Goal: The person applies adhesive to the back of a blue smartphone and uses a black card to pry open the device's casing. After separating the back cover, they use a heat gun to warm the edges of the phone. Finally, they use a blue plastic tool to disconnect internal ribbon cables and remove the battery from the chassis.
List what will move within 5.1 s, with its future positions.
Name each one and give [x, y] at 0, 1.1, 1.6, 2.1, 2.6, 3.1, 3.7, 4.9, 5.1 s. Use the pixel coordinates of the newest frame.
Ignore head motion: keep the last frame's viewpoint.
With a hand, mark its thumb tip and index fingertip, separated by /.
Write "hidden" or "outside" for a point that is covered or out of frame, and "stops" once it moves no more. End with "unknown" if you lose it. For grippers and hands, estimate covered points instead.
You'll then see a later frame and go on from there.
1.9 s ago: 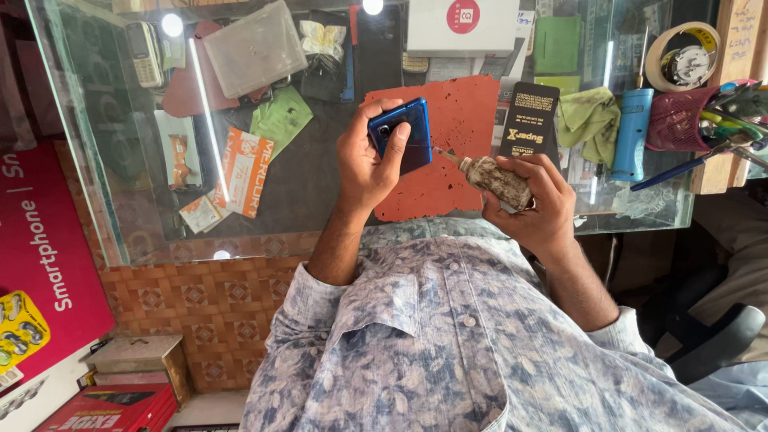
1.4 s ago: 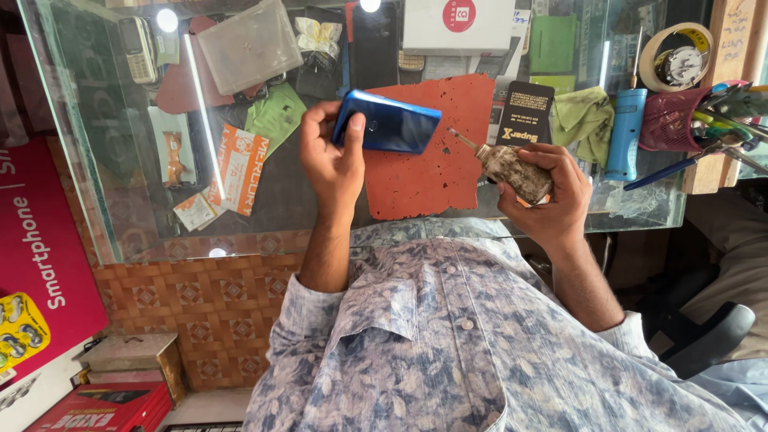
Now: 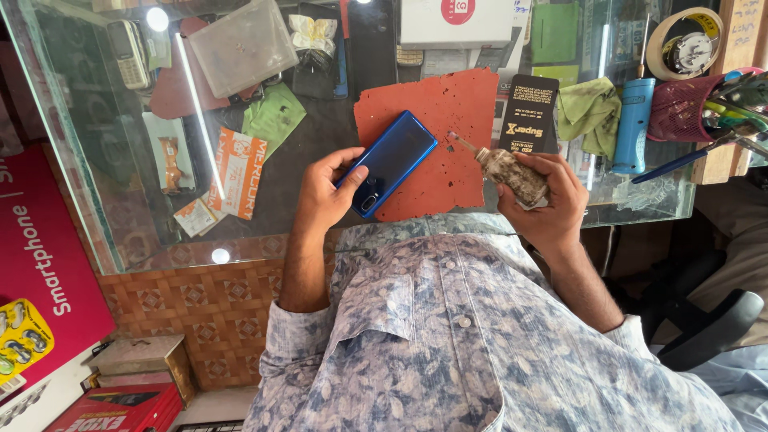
blue smartphone: [388, 162] [415, 136] [411, 132] [409, 128] [401, 120] [398, 117] [397, 118] [395, 134] [394, 136]
stained squeeze bottle with nozzle: [512, 175] [508, 169] [506, 175] [504, 188] [497, 202] [480, 215] [511, 198] [565, 30] [565, 30]
left hand: [366, 169]/[364, 152] [420, 164]/[412, 146] [416, 161]/[407, 134] [417, 158]/[404, 124] [410, 153]/[396, 119] [403, 134]/[398, 127] [401, 135]/[396, 125] [395, 136]/[392, 125] [389, 136]/[390, 132]
right hand: [500, 184]/[521, 158] [490, 178]/[525, 149] [489, 182]/[519, 154] [490, 196]/[514, 172] [485, 211]/[505, 185] [470, 226]/[488, 197] [496, 206]/[520, 182] [498, 150]/[554, 130] [506, 154]/[547, 125]

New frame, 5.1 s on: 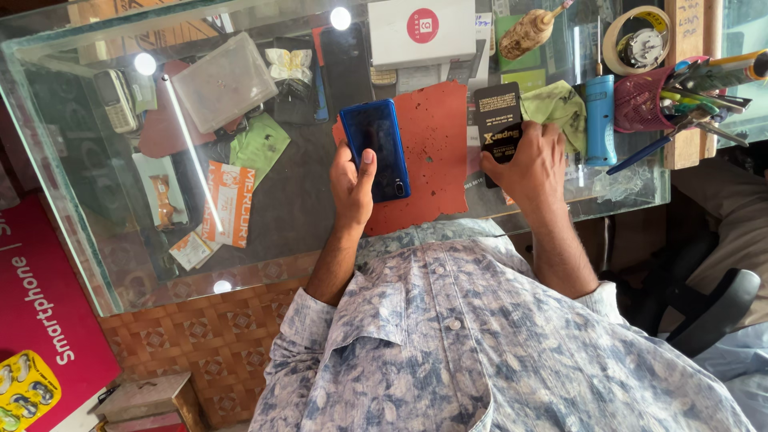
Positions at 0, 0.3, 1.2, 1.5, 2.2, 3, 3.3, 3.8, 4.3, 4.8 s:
blue smartphone: [376, 150] [376, 151] [393, 165] [414, 160] [424, 151] [421, 148] [419, 149] [420, 149] [420, 148] [405, 162]
black SuperX card: [499, 130] [488, 120] [453, 154] [507, 84] [488, 188] [440, 209] [433, 205] [393, 205] [441, 172] [494, 181]
left hand: [370, 150]/[372, 147] [367, 152]/[372, 147] [425, 166]/[385, 149] [441, 166]/[402, 145] [447, 160]/[412, 133] [448, 162]/[415, 136] [438, 160]/[421, 135] [452, 169]/[439, 144] [447, 174]/[416, 140] [436, 166]/[395, 151]
right hand: [487, 157]/[523, 127] [486, 152]/[515, 129] [454, 150]/[461, 141] [472, 146]/[477, 134] [465, 148]/[465, 131] [451, 152]/[454, 140] [442, 152]/[439, 141] [442, 153]/[431, 142] [473, 157]/[456, 143] [447, 156]/[445, 150]

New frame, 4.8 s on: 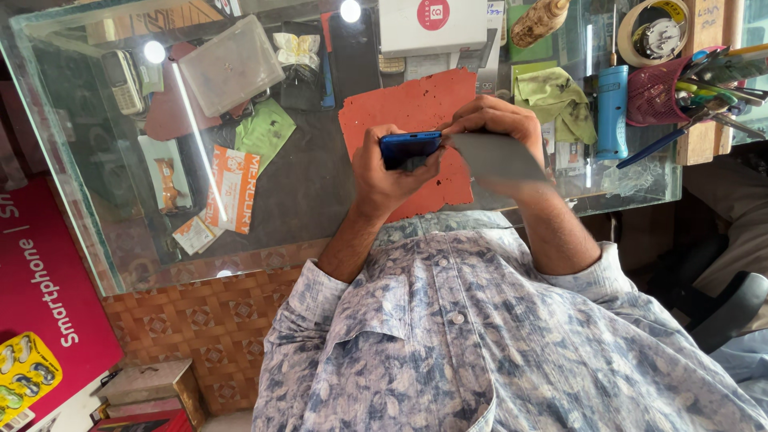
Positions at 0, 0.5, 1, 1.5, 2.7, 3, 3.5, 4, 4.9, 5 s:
blue smartphone: [409, 148] [398, 144] [405, 137] [401, 144] [376, 140] [380, 142] [370, 139] [391, 156] [425, 173] [424, 171]
black SuperX card: [500, 161] [500, 100] [480, 172] [437, 128] [438, 159] [442, 159] [434, 153] [501, 97] [423, 87] [416, 84]
left hand: [441, 152]/[399, 136] [430, 147]/[394, 133] [436, 155]/[406, 131] [405, 134]/[386, 120] [359, 107]/[341, 113] [376, 107]/[347, 114] [352, 98]/[328, 109] [386, 127]/[360, 133] [477, 174]/[408, 148] [473, 173]/[400, 148]
right hand: [452, 142]/[450, 135] [439, 137]/[450, 121] [439, 147]/[445, 134] [417, 135]/[415, 122] [415, 160]/[415, 149] [419, 163]/[420, 156] [424, 176]/[425, 167] [447, 155]/[454, 138] [425, 154]/[422, 139] [425, 152]/[426, 141]

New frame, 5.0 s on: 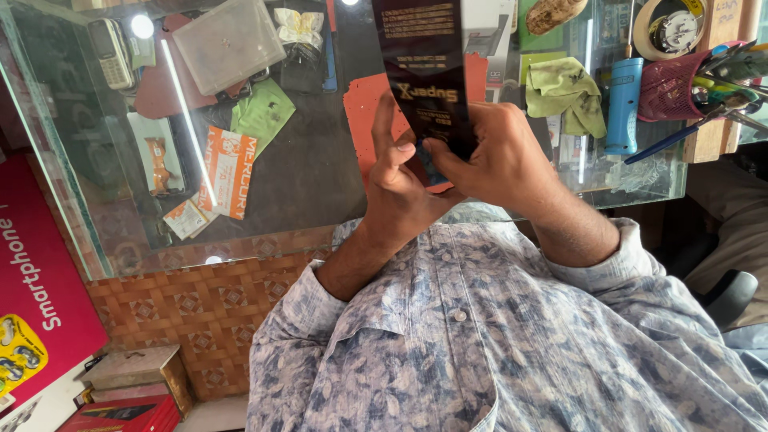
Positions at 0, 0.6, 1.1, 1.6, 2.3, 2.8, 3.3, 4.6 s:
blue smartphone: [432, 167] [432, 168] [436, 157] [428, 148] [417, 158] [414, 158] [425, 168] [450, 180]
black SuperX card: [426, 74] [383, 112] [378, 125] [356, 153] [352, 163] [330, 194] [338, 179] [355, 199]
left hand: [481, 169]/[409, 142] [421, 168]/[344, 81] [417, 139]/[406, 121] [402, 138]/[398, 131] [398, 153]/[388, 150] [385, 170]/[380, 165] [396, 175]/[388, 150] [417, 191]/[417, 178]
right hand: [432, 147]/[434, 135] [434, 148]/[448, 143] [454, 148]/[457, 130] [445, 130]/[439, 112] [432, 143]/[425, 122] [427, 140]/[419, 125] [431, 177]/[436, 158] [424, 211]/[464, 180]

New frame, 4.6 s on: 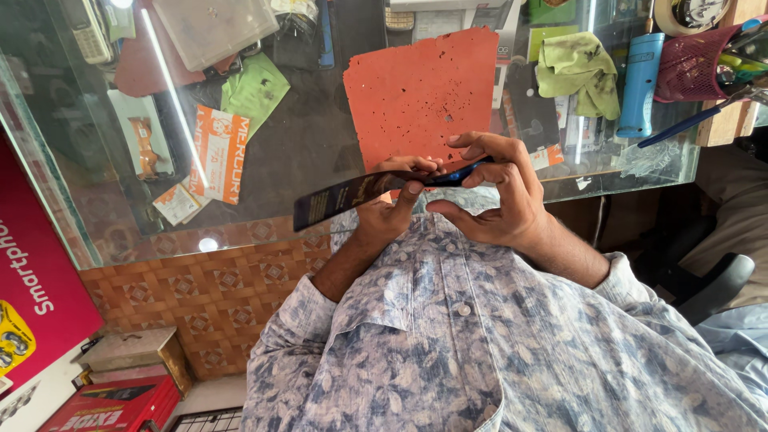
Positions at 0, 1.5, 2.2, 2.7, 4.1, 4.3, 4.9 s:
blue smartphone: [456, 176] [449, 162] [445, 164] [414, 123] [365, 147] [366, 148] [350, 127]
black SuperX card: [354, 193] [377, 136] [450, 74] [451, 130] [423, 157] [426, 158] [455, 128]
left hand: [420, 185]/[420, 171] [410, 157]/[417, 153] [453, 187]/[434, 136] [428, 127]/[412, 92] [343, 135]/[316, 131] [345, 142]/[319, 134] [312, 137]/[311, 114]
right hand: [427, 208]/[471, 177] [449, 165]/[473, 159] [447, 183]/[447, 157] [452, 139]/[462, 123] [424, 159]/[423, 151] [429, 165]/[424, 151] [459, 136]/[463, 133]

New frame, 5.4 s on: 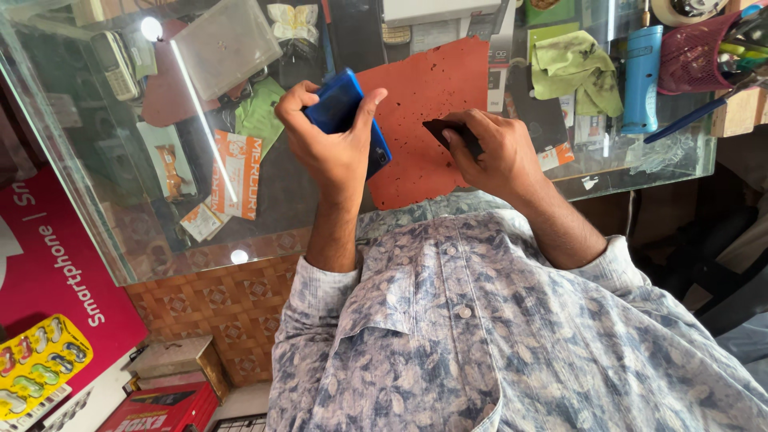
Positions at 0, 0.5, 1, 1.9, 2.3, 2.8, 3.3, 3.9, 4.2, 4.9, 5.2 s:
blue smartphone: [350, 120] [387, 109] [381, 110] [380, 114] [379, 113] [374, 114] [358, 108] [348, 114] [351, 115] [355, 114] [355, 107]
black SuperX card: [454, 136] [459, 120] [437, 123] [427, 140] [429, 145] [413, 150] [426, 143] [416, 144] [424, 138] [460, 101] [457, 103]
left hand: [383, 92]/[313, 96] [416, 84]/[363, 92] [400, 81]/[356, 90] [389, 82]/[355, 79] [375, 75]/[349, 81] [364, 72]/[338, 84] [338, 61]/[310, 77] [313, 71]/[287, 87] [315, 75]/[291, 92] [318, 71]/[296, 83] [320, 74]/[305, 78]
right hand: [449, 133]/[450, 120] [459, 121]/[459, 111] [435, 120]/[434, 110] [413, 141]/[416, 131] [420, 144]/[420, 137] [419, 150]/[416, 141] [416, 145]/[419, 137] [417, 143]/[421, 141] [416, 143]/[424, 136] [446, 110]/[457, 88] [443, 105]/[452, 74]

